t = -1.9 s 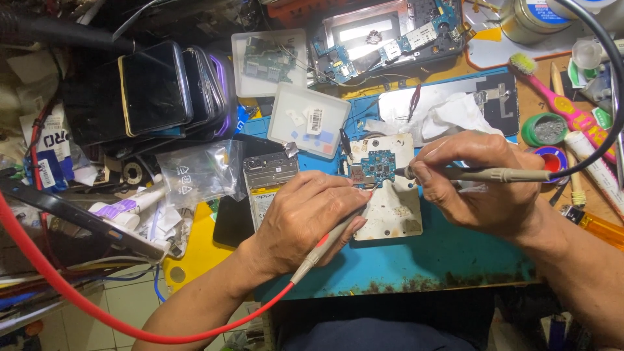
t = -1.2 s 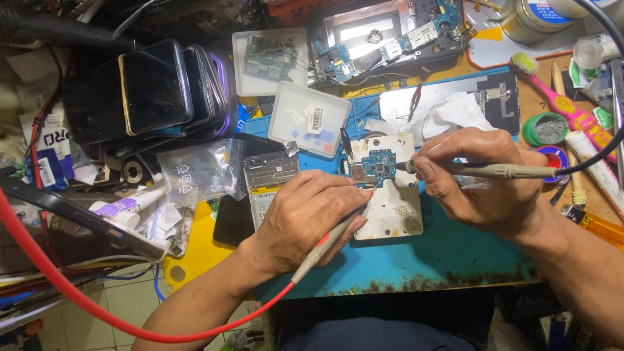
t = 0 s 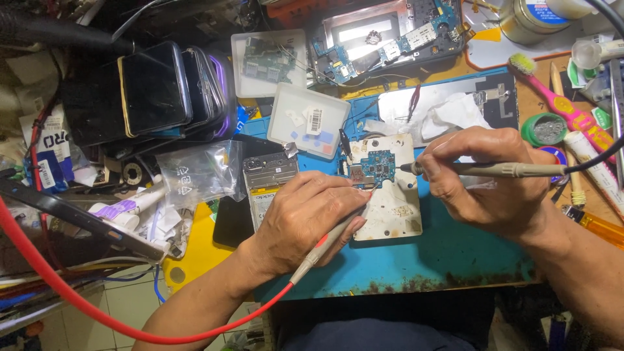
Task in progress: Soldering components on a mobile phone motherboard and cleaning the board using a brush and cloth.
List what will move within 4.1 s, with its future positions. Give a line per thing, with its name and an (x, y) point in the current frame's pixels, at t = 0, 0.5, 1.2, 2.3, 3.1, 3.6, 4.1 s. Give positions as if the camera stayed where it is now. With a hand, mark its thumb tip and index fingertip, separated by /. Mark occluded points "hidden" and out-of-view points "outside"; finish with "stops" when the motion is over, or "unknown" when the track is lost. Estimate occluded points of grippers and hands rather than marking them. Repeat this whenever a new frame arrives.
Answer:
multimeter probe with red lead: (325, 245) (324, 244) (329, 242) (345, 189) (341, 200) (340, 211) (340, 212)
multimeter probe with black lead: (486, 170) (481, 168) (467, 165) (491, 145) (464, 124) (468, 131) (462, 130)
left hand: (365, 216)/(365, 198) (364, 215)/(366, 199) (366, 229)/(372, 208) (370, 202)/(371, 195) stops
right hand: (423, 161)/(440, 145) (421, 159)/(442, 142) (416, 168)/(427, 155) (423, 153)/(433, 110) (407, 154)/(437, 104) (414, 152)/(440, 132) (408, 154)/(430, 133)

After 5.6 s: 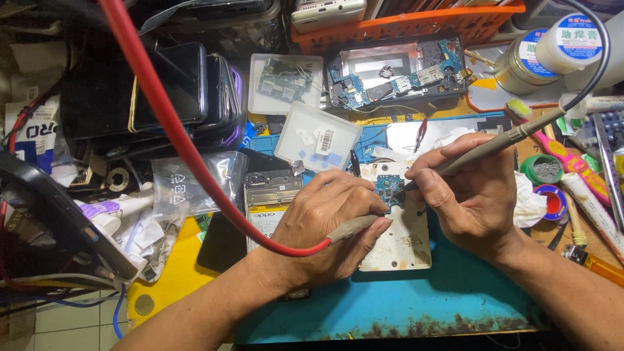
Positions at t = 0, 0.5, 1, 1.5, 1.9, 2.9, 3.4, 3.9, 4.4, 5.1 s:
multimeter probe with red lead: (354, 227) (354, 227) (353, 227) (353, 227) (353, 227) (353, 227) (352, 227) (347, 216) (308, 178) (272, 286)
multimeter probe with black lead: (483, 151) (481, 151) (479, 151) (480, 152) (481, 155) (481, 156) (483, 152) (507, 134) (485, 119) (258, 224)
left hand: (386, 222)/(379, 210) (387, 219)/(379, 210) (387, 220)/(379, 211) (386, 220)/(379, 211) (386, 220)/(378, 211) (387, 219)/(377, 210) (386, 219)/(378, 210) (385, 219)/(378, 213) (320, 210)/(324, 207) (275, 257)/(291, 261)
right hand: (423, 174)/(452, 155) (422, 177)/(451, 157) (421, 178)/(451, 157) (419, 179)/(448, 158) (419, 182)/(447, 160) (419, 182)/(448, 159) (421, 175)/(450, 156) (461, 154)/(465, 142) (473, 137)/(464, 130) (336, 334)/(333, 295)

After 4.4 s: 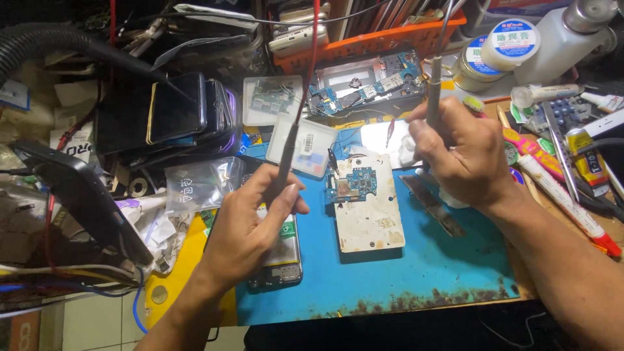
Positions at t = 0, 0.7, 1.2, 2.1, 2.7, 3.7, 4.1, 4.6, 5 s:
multimeter probe with red lead: (285, 166) (261, 259) (226, 211) (217, 221) stops
multimeter probe with black lead: (433, 112) (251, 216) (223, 226) (235, 226) stops
blue phone motherboard: (352, 185) (352, 185) (352, 185) (361, 167) (357, 173) (361, 185) (363, 190) (364, 192) (361, 187)
pink and yellow toothbrush: (515, 138) (515, 138) (515, 138) (515, 138) (515, 138) outside outside outside (439, 150)
black alligator clip: (332, 160) (332, 160) (332, 159) (355, 140) (370, 139) stops
left hand: (295, 190)/(301, 191) (261, 231)/(277, 238) (237, 218)/(227, 200) (344, 163)/(344, 150) (338, 178)/(341, 160) (357, 211)/(351, 170) (357, 213)/(352, 174) (350, 213)/(351, 175) (353, 211)/(343, 176)
right hand: (417, 125)/(414, 121) (318, 299)/(316, 268) (337, 164)/(347, 155) (359, 143)/(355, 138) (373, 126)/(372, 119) outside outside outside (419, 157)/(396, 143)

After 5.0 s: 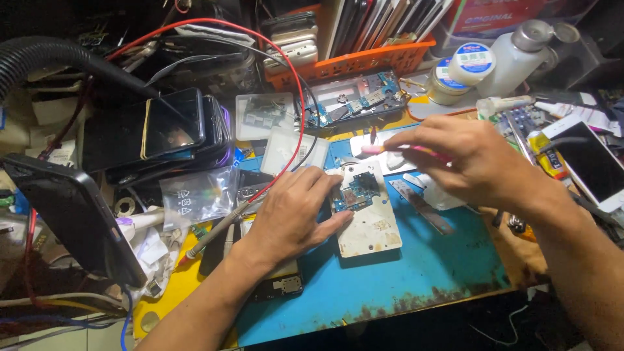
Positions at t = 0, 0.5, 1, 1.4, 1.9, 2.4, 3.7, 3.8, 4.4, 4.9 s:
blue phone motherboard: (354, 193) (345, 179) (346, 194) (345, 172) (327, 175) (333, 186) stops
pink and yellow toothbrush: (424, 153) (410, 141) (400, 160) (402, 162) (395, 170) (390, 170) (396, 174) (392, 173) (394, 169) (449, 103)
left hand: (350, 216)/(338, 182) (326, 174)/(328, 204) (330, 186)/(329, 194) (332, 186)/(334, 164) (337, 180)/(331, 173) (328, 179)/(316, 185) (329, 182)/(325, 169) stops
right hand: (408, 160)/(387, 147) (396, 148)/(389, 128) (389, 168)/(375, 153) (394, 168)/(386, 156) (385, 175)/(379, 165) (379, 178)/(369, 167) (390, 183)/(371, 174) (384, 182)/(367, 172) (386, 178)/(371, 167) (441, 104)/(440, 90)

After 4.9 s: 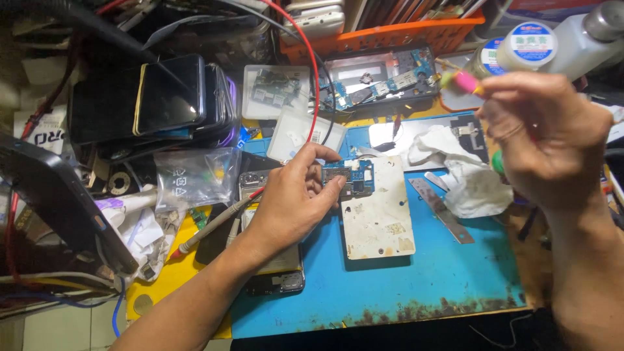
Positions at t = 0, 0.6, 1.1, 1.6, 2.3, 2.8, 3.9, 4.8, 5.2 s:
blue phone motherboard: (348, 178) (365, 191) (371, 198) (369, 195) (363, 188) stops
pink and yellow toothbrush: (502, 101) outside outside (542, 114) (441, 171) (451, 169) (449, 178) (441, 179) (454, 171)
left hand: (343, 180)/(340, 165) (360, 211)/(359, 167) (364, 219)/(361, 179) (364, 219)/(352, 183) (361, 213)/(350, 180) stops
right hand: (488, 101)/(490, 83) outside outside (512, 110)/(502, 91) (389, 192)/(385, 183) (398, 195)/(395, 186) (401, 209)/(397, 197) (389, 206)/(387, 198) (398, 196)/(395, 186)

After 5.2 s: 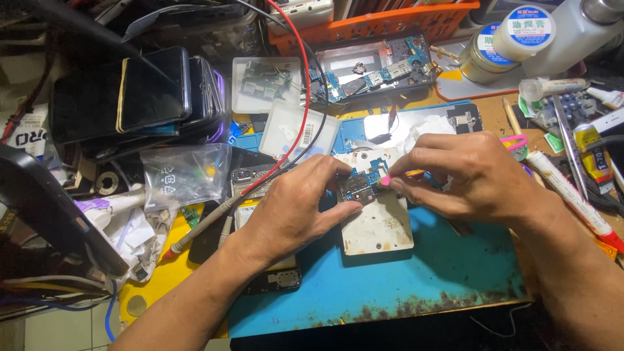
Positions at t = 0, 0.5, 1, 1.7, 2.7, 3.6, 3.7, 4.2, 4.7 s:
pink and yellow toothbrush: (452, 162) (449, 160) (457, 164) (465, 156) (457, 164) (445, 173) (453, 170) (449, 173) (447, 173)
right hand: (395, 189)/(392, 179) (391, 181)/(390, 171) (403, 197)/(401, 189) (403, 180)/(403, 173) (400, 197)/(398, 187) (394, 205)/(389, 193) (397, 202)/(398, 194) (390, 201)/(388, 186) (392, 199)/(388, 187)

